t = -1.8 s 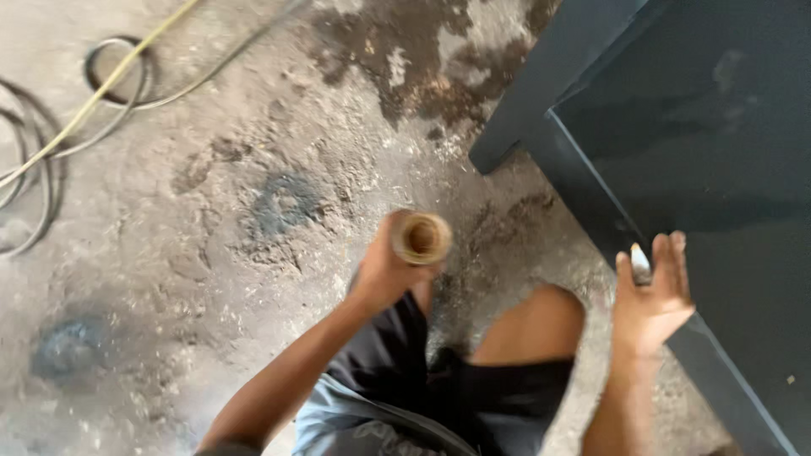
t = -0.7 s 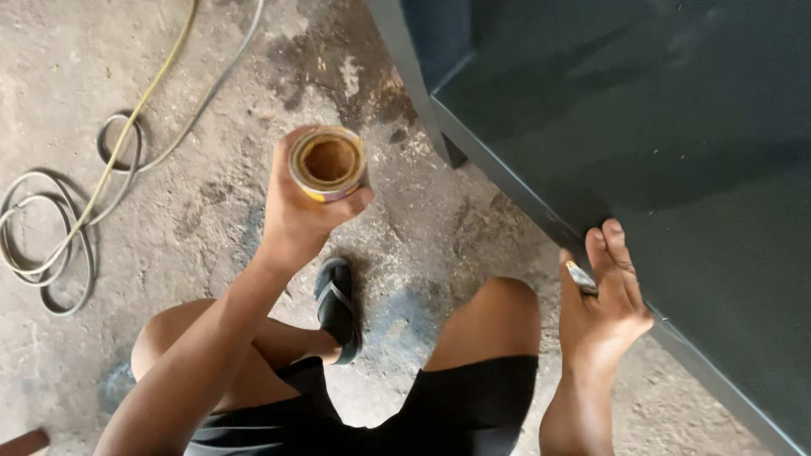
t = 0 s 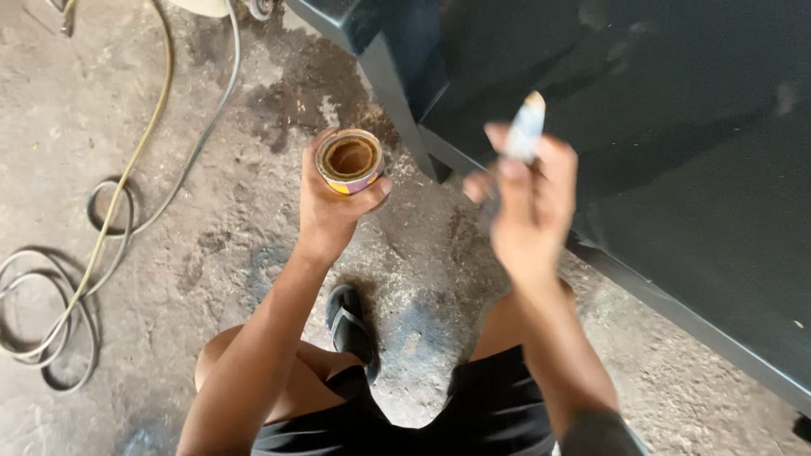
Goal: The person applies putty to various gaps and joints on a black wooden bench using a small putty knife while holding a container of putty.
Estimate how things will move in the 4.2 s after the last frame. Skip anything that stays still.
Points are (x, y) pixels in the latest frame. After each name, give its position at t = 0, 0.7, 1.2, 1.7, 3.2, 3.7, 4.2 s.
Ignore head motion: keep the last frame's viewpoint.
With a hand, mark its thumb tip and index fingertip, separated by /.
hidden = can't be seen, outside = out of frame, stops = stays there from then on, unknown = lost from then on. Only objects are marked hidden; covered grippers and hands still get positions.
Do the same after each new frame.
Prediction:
small open putty can: (350, 162) (287, 170) (284, 175) (304, 181) (311, 155) (303, 155) (310, 154)
narrow metal putty knife: (517, 152) (387, 53) (503, 123) (454, 251) (418, 90) (402, 76) (434, 58)
left hand: (388, 183)/(341, 131) (327, 191)/(282, 138) (324, 198)/(280, 149) (341, 198)/(302, 159) (347, 176)/(312, 137) (341, 175)/(303, 132) (348, 174)/(308, 130)
right hand: (510, 166)/(519, 146) (397, 43)/(395, 30) (518, 98)/(516, 92) (446, 245)/(450, 240) (418, 69)/(434, 37) (404, 63)/(425, 15) (420, 69)/(432, 28)

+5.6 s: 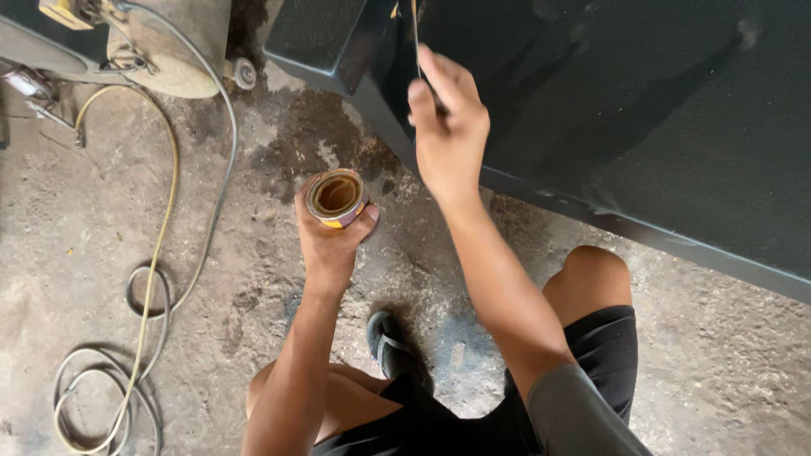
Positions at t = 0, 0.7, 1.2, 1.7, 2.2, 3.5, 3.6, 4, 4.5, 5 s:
small open putty can: (337, 199) (400, 205) (413, 202) (379, 189) (397, 200) (355, 185) (355, 186) (351, 189) (346, 197) (345, 196)
narrow metal putty knife: (419, 70) (477, 200) (477, 199) (448, 193) (464, 199) (416, 84) (414, 84) (418, 73) (409, 101) (378, 111)
left hand: (376, 211)/(329, 177) (424, 220)/(384, 175) (426, 225)/(399, 168) (400, 206)/(355, 162) (406, 221)/(377, 170) (393, 201)/(352, 170) (393, 203)/(354, 171) (386, 205)/(346, 173) (382, 211)/(340, 178) (381, 211)/(339, 176)
right hand: (409, 87)/(412, 56) (449, 205)/(443, 190) (460, 210)/(444, 192) (448, 205)/(441, 173) (444, 213)/(433, 194) (416, 102)/(422, 67) (411, 103)/(418, 69) (415, 97)/(420, 67) (398, 133)/(402, 97) (370, 145)/(378, 109)

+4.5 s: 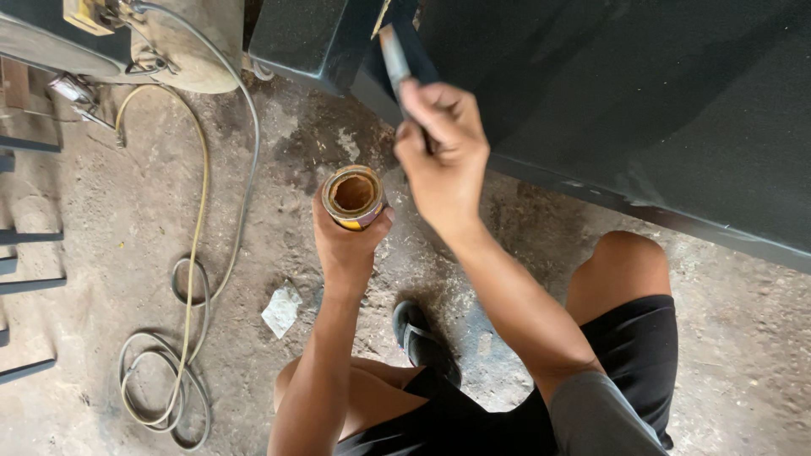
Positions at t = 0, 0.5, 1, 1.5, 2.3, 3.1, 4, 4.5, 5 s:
small open putty can: (352, 198) (350, 197) (349, 198) (349, 198) (345, 201) (342, 201) (298, 260) (392, 246) (406, 211)
narrow metal putty knife: (408, 95) (375, 108) (397, 114) (420, 113) (401, 101) (431, 47) (443, 216) (439, 204) (463, 213)
left hand: (390, 211)/(346, 177) (388, 211)/(343, 176) (387, 212)/(346, 179) (387, 211)/(337, 177) (384, 215)/(339, 180) (380, 212)/(339, 184) (342, 255)/(343, 254) (424, 258)/(401, 230) (425, 237)/(408, 184)
right hand: (399, 130)/(399, 91) (369, 145)/(374, 106) (388, 134)/(403, 99) (404, 115)/(412, 87) (391, 119)/(390, 93) (431, 77)/(429, 41) (445, 230)/(429, 223) (453, 214)/(446, 196) (469, 221)/(472, 218)

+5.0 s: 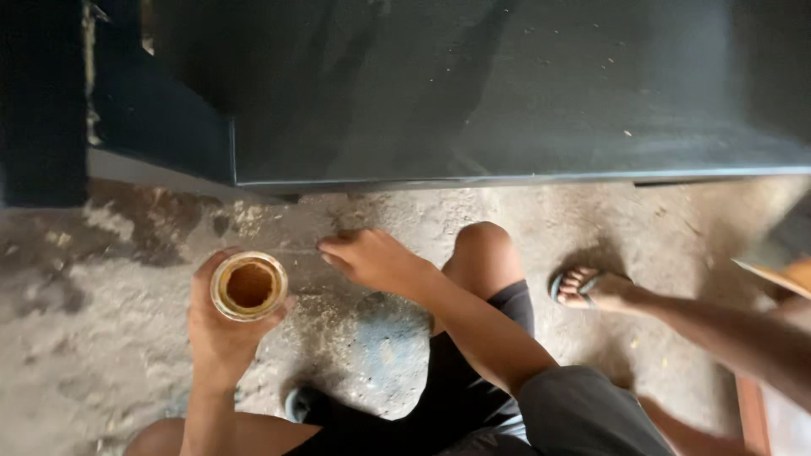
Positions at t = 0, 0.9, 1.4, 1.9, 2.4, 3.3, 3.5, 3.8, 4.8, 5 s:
small open putty can: (248, 286) (459, 309) (424, 302) (415, 303) (419, 306) (363, 319) (372, 332) (383, 331) (390, 344) (386, 341)
narrow metal putty knife: (310, 251) (678, 368) (635, 359) (616, 366) (663, 377) (413, 364) (407, 352) (410, 346) (422, 385) (424, 361)
left hand: (288, 302)/(233, 255) (462, 342)/(462, 280) (435, 332)/(426, 276) (430, 333)/(424, 290) (429, 335)/(422, 281) (378, 343)/(354, 290) (378, 350)/(369, 302) (386, 351)/(384, 302) (398, 356)/(393, 321) (395, 346)/(386, 317)
right hand: (321, 257)/(322, 251) (683, 415)/(693, 392) (644, 402)/(637, 390) (625, 397)/(631, 390) (674, 404)/(661, 403) (470, 389)/(428, 375) (455, 382)/(427, 355) (450, 383)/(427, 349) (428, 399)/(429, 387) (438, 377)/(443, 390)

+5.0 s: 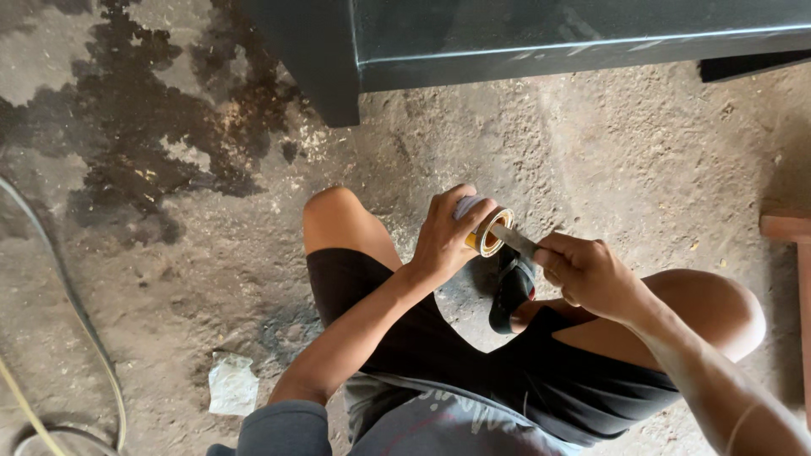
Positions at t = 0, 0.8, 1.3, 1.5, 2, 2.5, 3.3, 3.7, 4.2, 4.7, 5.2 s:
small open putty can: (485, 228) (465, 206) (406, 175) (376, 165) (454, 186) (590, 186) (669, 64) outside outside outside outside
narrow metal putty knife: (523, 244) (486, 223) (531, 197) (528, 177) (529, 86) (560, 101) (533, 19) outside outside outside outside
left hand: (489, 236)/(490, 201) (471, 222)/(459, 182) (441, 185)/(414, 157) (403, 171)/(372, 146) (480, 202)/(446, 161) (606, 219)/(581, 147) (775, 104)/(615, 8) outside outside outside unknown
right hand: (540, 256)/(542, 269) (521, 242)/(505, 232) (549, 201)/(517, 190) (557, 186)/(527, 169) (547, 109)/(545, 91) (568, 131)/(558, 129) (523, 79)/(520, 25) (563, 77)/(553, 23) outside outside outside

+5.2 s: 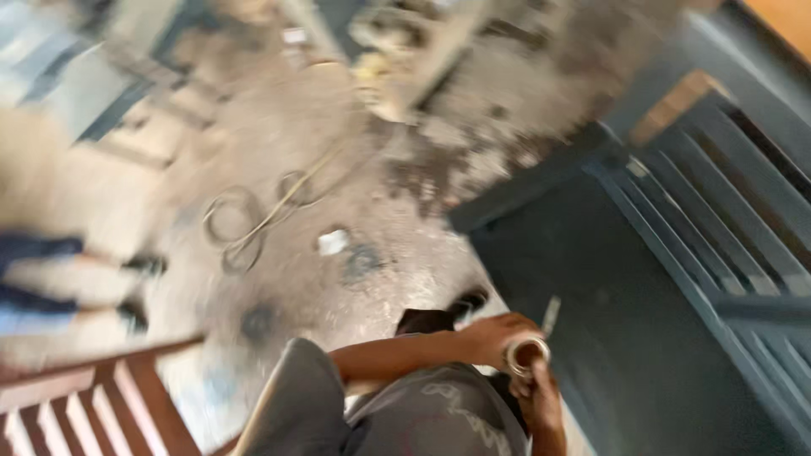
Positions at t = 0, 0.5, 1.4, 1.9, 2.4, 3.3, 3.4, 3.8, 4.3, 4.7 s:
small open putty can: (526, 353) (598, 234) (605, 230) (589, 162) (615, 165) (702, 265) (713, 271) (721, 278) (704, 265) (702, 253)
narrow metal putty knife: (549, 320) (625, 199) (649, 219) (614, 172) (629, 154) (719, 255) (730, 263) (737, 270) (726, 254) (721, 248)
left hand: (522, 375)/(539, 334) (453, 351)/(451, 345) (488, 211)/(492, 185) (573, 176)/(612, 156) (610, 184)/(626, 165) (692, 283)/(711, 265) (704, 292)/(719, 273) (708, 297)/(728, 278) (685, 276)/(719, 263) (680, 263)/(716, 257)
right hand: (540, 357)/(526, 351) (615, 232)/(597, 230) (621, 232)/(613, 236) (610, 196)/(600, 192) (772, 289)/outside outside (790, 278)/outside (764, 325)/(796, 344) (697, 312)/(698, 309) (710, 274)/(705, 265)

